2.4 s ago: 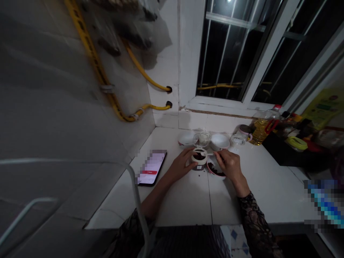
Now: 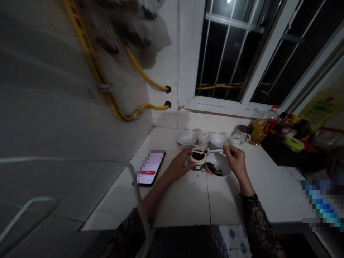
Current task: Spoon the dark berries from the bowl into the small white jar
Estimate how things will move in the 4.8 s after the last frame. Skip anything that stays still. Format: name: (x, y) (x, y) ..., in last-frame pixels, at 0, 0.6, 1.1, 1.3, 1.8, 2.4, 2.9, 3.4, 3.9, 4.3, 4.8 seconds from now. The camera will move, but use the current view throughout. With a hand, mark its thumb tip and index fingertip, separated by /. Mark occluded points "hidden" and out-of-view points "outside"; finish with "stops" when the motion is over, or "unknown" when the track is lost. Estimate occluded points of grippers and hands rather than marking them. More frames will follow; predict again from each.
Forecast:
white plastic spoon: (214, 150) (226, 159) (220, 160) (220, 163) (221, 163) (220, 158) (211, 152) (222, 160) stops
right hand: (223, 146)/(223, 156) (233, 152)/(235, 159) (220, 157)/(223, 165) (225, 156)/(228, 164) (227, 154)/(231, 164) (227, 151)/(231, 161) (219, 152)/(218, 157) (226, 156)/(226, 162) (222, 156)/(222, 163) stops

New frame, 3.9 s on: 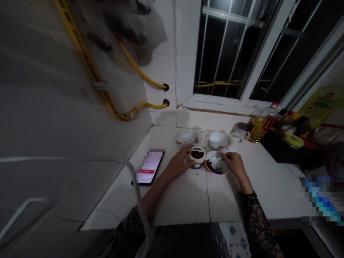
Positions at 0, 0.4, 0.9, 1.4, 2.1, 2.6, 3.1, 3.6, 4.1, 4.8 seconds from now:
white plastic spoon: (220, 159) (220, 159) (220, 159) (220, 160) (220, 156) (208, 154) (225, 160) (220, 164) (221, 161) (220, 160)
right hand: (221, 154)/(221, 161) (221, 154)/(221, 161) (221, 154)/(222, 162) (222, 151)/(224, 161) (226, 150)/(229, 160) (213, 153)/(213, 158) (231, 154)/(234, 162) (222, 157)/(227, 165) (226, 154)/(231, 163) (225, 151)/(229, 161)

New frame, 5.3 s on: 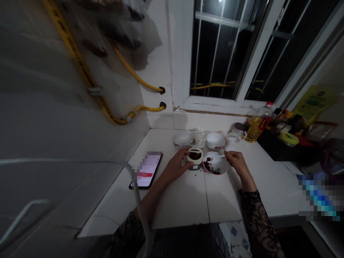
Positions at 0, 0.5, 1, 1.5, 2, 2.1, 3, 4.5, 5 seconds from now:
white plastic spoon: (218, 157) (204, 154) (219, 154) (218, 155) (219, 159) stops
right hand: (223, 150)/(227, 160) (209, 153)/(211, 159) (225, 149)/(227, 158) (225, 149)/(227, 159) (219, 153)/(222, 163) (219, 153)/(222, 163) (222, 153)/(225, 162) (223, 156)/(225, 163) (223, 153)/(228, 162)

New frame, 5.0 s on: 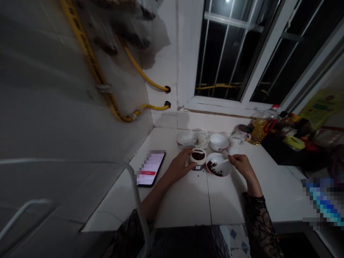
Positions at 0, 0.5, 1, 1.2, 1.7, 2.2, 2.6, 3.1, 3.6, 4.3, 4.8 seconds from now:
white plastic spoon: (222, 162) (222, 162) (223, 161) (223, 160) (213, 151) (223, 154) (221, 161) (222, 161) (221, 159) (208, 152) (224, 158)
right hand: (227, 155)/(231, 164) (227, 153)/(232, 164) (227, 153)/(232, 163) (227, 152)/(231, 162) (222, 146)/(222, 156) (227, 149)/(227, 156) (221, 155)/(222, 163) (225, 153)/(228, 162) (226, 151)/(230, 162) (212, 150)/(212, 156) (229, 152)/(230, 160)

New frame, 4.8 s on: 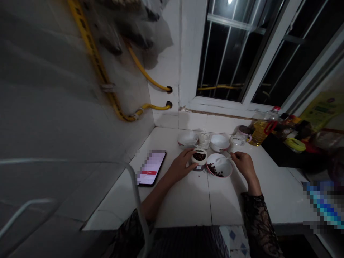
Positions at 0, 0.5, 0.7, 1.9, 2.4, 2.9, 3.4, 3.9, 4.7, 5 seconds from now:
white plastic spoon: (225, 159) (222, 162) (221, 162) (222, 163) (221, 153) (209, 153) (223, 157) (221, 162) stops
right hand: (230, 152)/(231, 160) (225, 157)/(226, 165) (221, 157)/(223, 165) (226, 155)/(230, 163) (228, 148)/(229, 158) (214, 152)/(214, 156) (229, 151)/(230, 159) (221, 155)/(224, 165) (227, 154)/(230, 163) (228, 153)/(231, 163)

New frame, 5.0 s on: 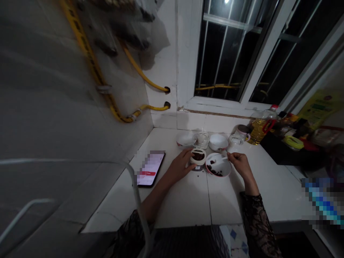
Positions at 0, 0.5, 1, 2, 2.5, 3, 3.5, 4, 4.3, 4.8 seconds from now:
white plastic spoon: (220, 160) (216, 149) (218, 151) (220, 165) (222, 162) (222, 160) (215, 151) (222, 157) (222, 163) (220, 164)
right hand: (226, 153)/(230, 162) (226, 144)/(225, 155) (227, 147)/(225, 154) (221, 158)/(224, 167) (228, 153)/(232, 164) (228, 153)/(232, 163) (224, 146)/(223, 157) (228, 152)/(229, 159) (225, 158)/(226, 165) (220, 158)/(223, 166)

